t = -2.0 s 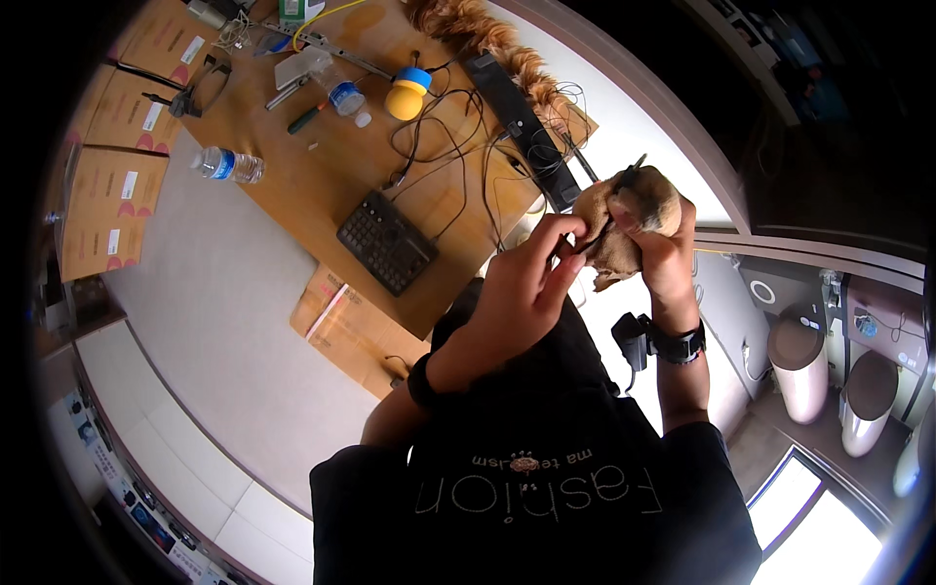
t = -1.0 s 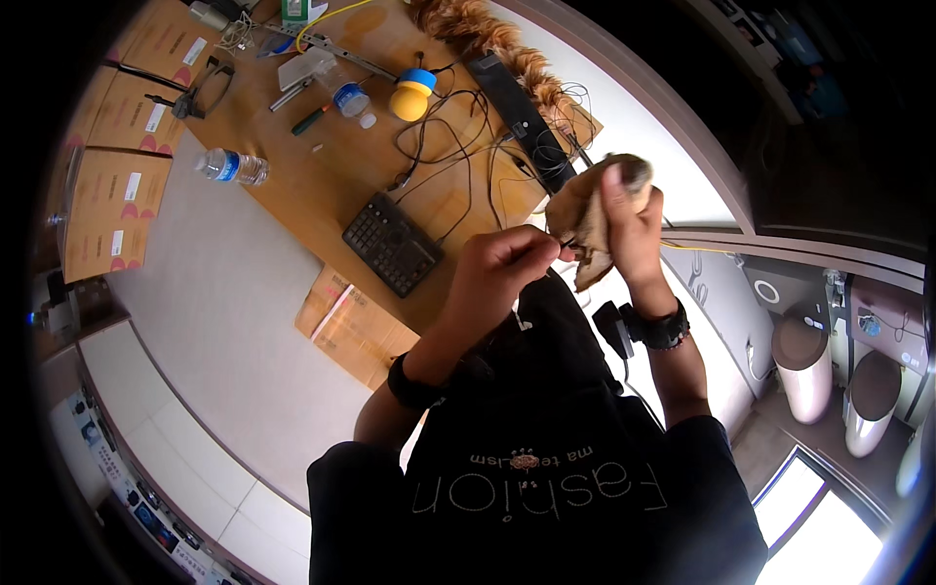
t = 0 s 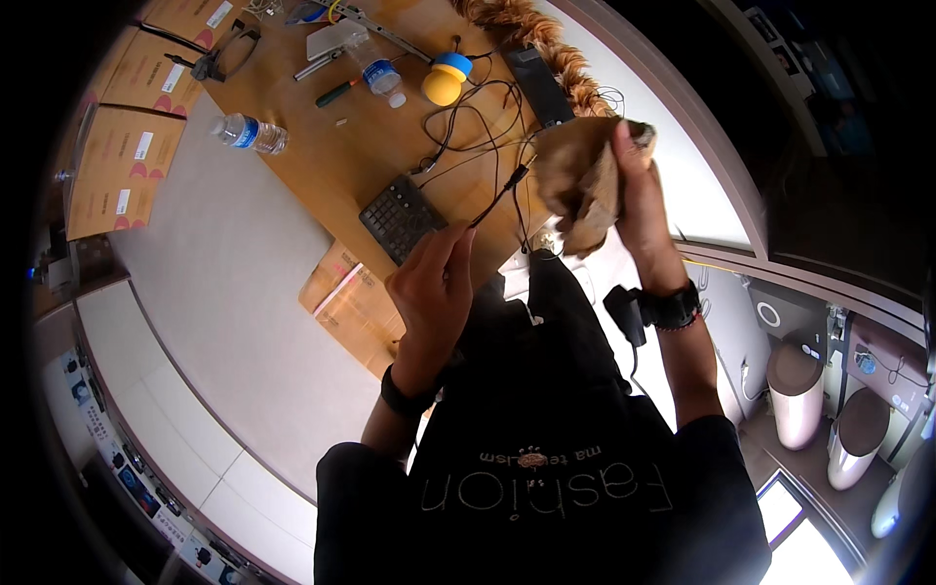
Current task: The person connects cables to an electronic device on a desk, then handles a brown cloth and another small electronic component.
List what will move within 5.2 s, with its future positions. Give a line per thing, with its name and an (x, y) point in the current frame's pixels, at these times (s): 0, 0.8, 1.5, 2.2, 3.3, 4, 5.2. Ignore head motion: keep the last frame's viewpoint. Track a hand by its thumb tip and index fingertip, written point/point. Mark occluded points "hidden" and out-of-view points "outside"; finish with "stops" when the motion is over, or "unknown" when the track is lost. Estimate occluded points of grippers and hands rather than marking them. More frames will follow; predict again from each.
brown cloth: (585, 178) (501, 165) stops
short black audio cable: (480, 216) (374, 217) (421, 175) (447, 226) (487, 227) (503, 230) (523, 213)
left hand: (463, 236)/(464, 233) (366, 219)/(381, 204) (466, 257)/(478, 249) (380, 216)/(425, 219) (470, 213)/(480, 199) (485, 188)/(491, 179) (499, 186)/(513, 165)
right hand: (617, 125)/(588, 140) (496, 154)/(518, 127) (487, 82)/(474, 71) (661, 99)/(646, 102) (511, 207)/(502, 224) (520, 197)/(489, 232) (510, 204)/(504, 223)

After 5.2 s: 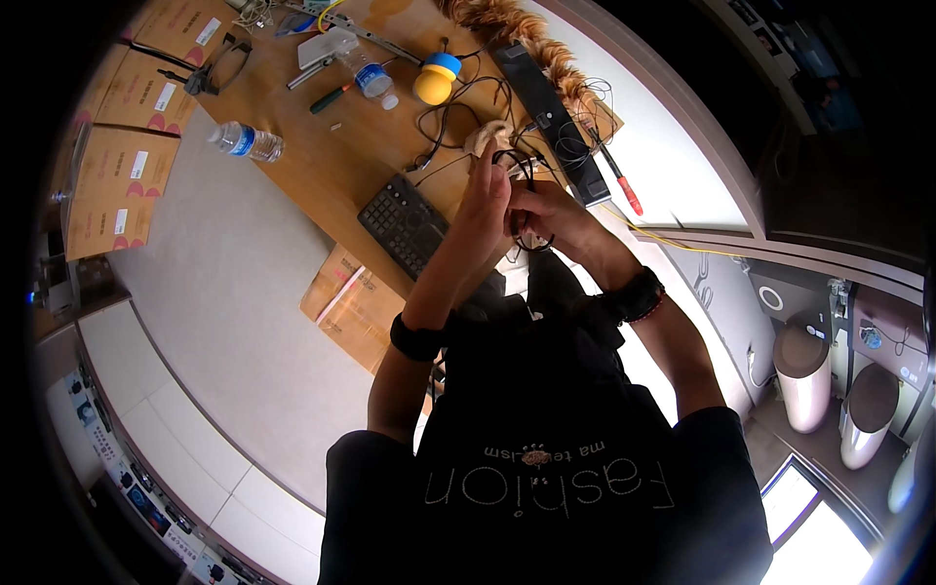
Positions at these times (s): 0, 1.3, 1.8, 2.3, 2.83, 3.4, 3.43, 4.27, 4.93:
short black audio cable: (521, 197) (599, 281) (571, 241) (585, 244) (573, 215) (573, 215) (572, 212) (540, 196) (480, 163)
left hand: (496, 172)/(508, 153) (585, 275)/(583, 279) (557, 203)/(553, 188) (537, 202)/(544, 189) (559, 189)/(562, 168) (557, 217)/(593, 180) (556, 212)/(594, 178) (532, 178)/(571, 175) (505, 154)/(501, 192)
right hand: (508, 190)/(503, 209) (591, 252)/(588, 268) (550, 225)/(548, 247) (572, 227)/(578, 247) (564, 193)/(544, 202) (562, 205)/(532, 215) (560, 207)/(535, 221) (532, 222)/(543, 245) (499, 229)/(500, 222)

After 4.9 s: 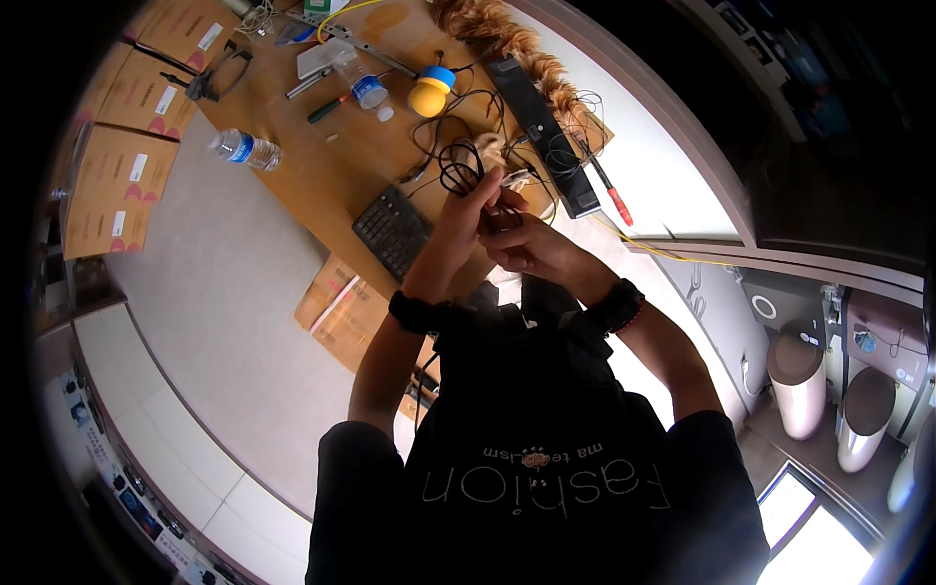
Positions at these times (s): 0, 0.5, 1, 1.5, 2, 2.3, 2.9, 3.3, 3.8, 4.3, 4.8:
brown cloth: (488, 152) (488, 152) (488, 152) (488, 152) (488, 152) (488, 152) (489, 166) (479, 82) (388, 179) (382, 184) (382, 184)
short black audio cable: (467, 175) (341, 314) (422, 382) (444, 382) (444, 382) (444, 382) hidden hidden hidden hidden hidden
black audio mixer with buttons: (393, 231) (393, 231) (393, 231) (393, 231) (393, 231) (393, 231) (393, 231) (393, 242) (400, 265) (406, 242) (405, 239)
long black cable: (442, 133) (442, 133) (442, 133) (442, 133) (442, 133) (442, 133) (442, 133) (442, 133) (442, 133) (468, 174) (467, 179)
left hand: (491, 167)/(488, 204) (345, 311)/(364, 325) (425, 376)/(424, 389) (461, 384)/(449, 392) (458, 390)/(443, 401) (385, 346)/(379, 345) (470, 238)/(464, 236) (467, 262)/(467, 261) (461, 310)/(466, 306) (475, 279)/(470, 272) (460, 283)/(448, 252)
right hand: (485, 240)/(486, 233) (490, 263)/(491, 267) (486, 244)/(484, 244) (475, 261)/(479, 264) (490, 242)/(485, 242) (514, 225)/(508, 200) (499, 180)/(511, 166) (485, 100)/(493, 92) (393, 180)/(401, 177) (478, 273)/(480, 273) (454, 290)/(456, 288)

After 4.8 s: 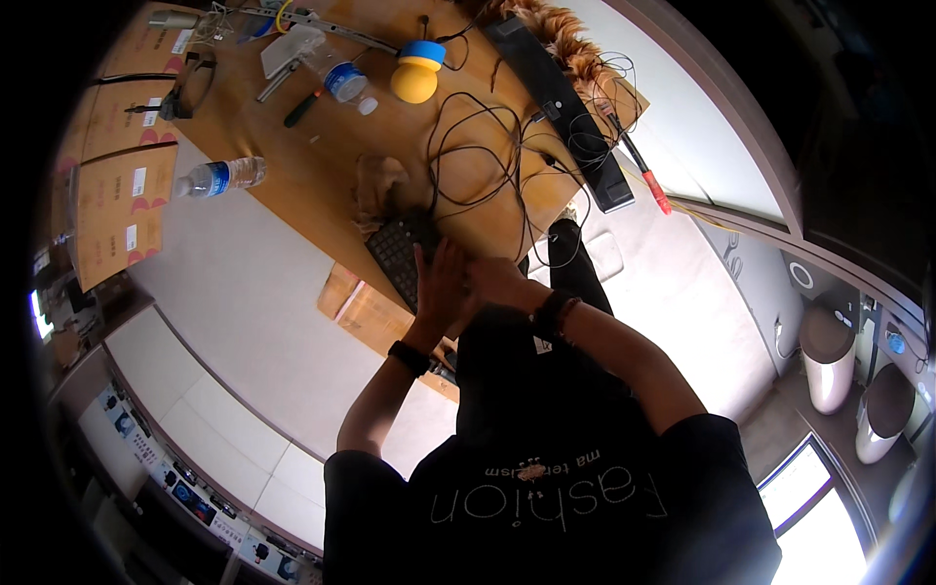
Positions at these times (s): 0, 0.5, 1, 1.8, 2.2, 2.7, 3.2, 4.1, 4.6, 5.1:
black audio mixer with buttons: (409, 259) (414, 264) (399, 267) (408, 295) stops
long black cable: (480, 158) (477, 158) (482, 170) (604, 225) (566, 213) (537, 211) (532, 202) (311, 218) (256, 344) (234, 435)
thin black wired earphones: (600, 114) (600, 114) (600, 114) (600, 114) (600, 114) (600, 114) (600, 114) (600, 114) (600, 114) (486, 120)
left hand: (479, 283)/(463, 251) (482, 290)/(477, 261) (466, 299)/(461, 264) (549, 209)/(539, 166) (488, 193)/(492, 189) (438, 222)/(440, 218) (442, 171)/(441, 171) unknown
right hand: (474, 287)/(477, 282) (477, 277)/(477, 274) (521, 254)/(515, 251) unknown

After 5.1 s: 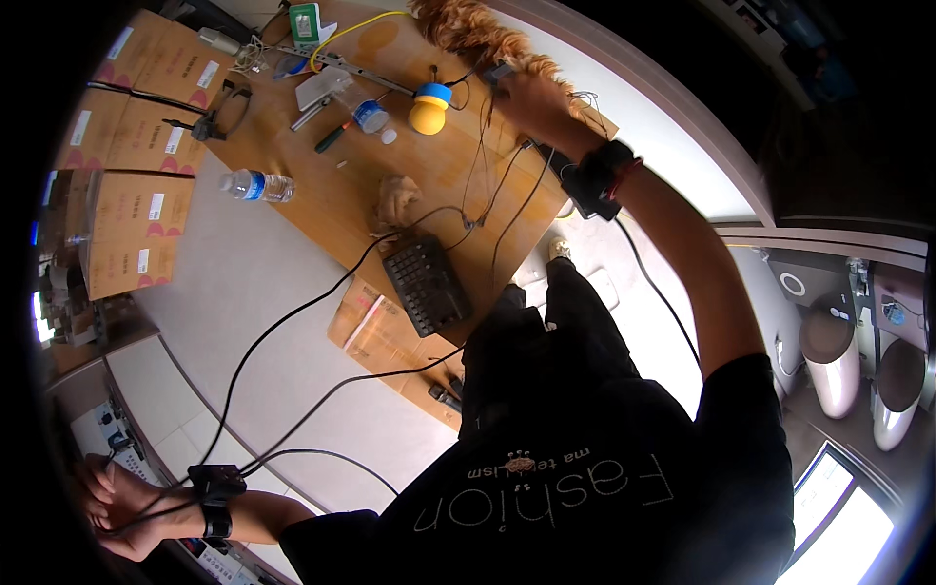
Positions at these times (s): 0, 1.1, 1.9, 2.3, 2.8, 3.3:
long black cable: (256, 344) (450, 219) (490, 236) (533, 244) (537, 245) (530, 248)
thin black wired earphones: (486, 146) (376, 192) (454, 141) (468, 166) (516, 144) (544, 130)
right hand: (500, 98)/(509, 91) (348, 151)/(298, 169) (313, 34)/(251, 20) (220, 91)/(216, 87) (546, 147)/(548, 131) (568, 97)/(575, 100)

